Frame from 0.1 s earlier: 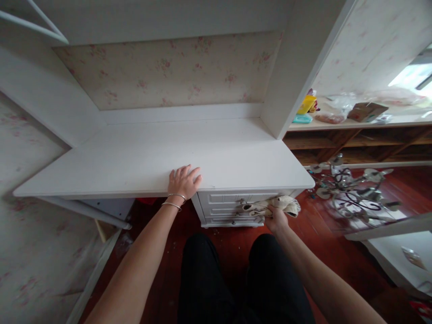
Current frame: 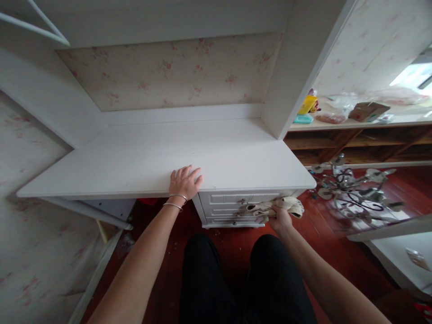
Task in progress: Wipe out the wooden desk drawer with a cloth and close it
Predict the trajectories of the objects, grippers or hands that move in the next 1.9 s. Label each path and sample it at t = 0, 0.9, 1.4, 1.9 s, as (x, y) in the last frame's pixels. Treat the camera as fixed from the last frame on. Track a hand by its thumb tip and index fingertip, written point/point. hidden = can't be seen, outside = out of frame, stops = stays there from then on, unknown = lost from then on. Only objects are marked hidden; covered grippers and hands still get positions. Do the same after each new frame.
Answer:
cream cleaning cloth: (275, 208) (223, 202) (220, 210) (276, 206)
right hand: (269, 200)/(275, 201) (222, 198)/(224, 190) (220, 207)/(222, 204) (271, 201)/(274, 197)

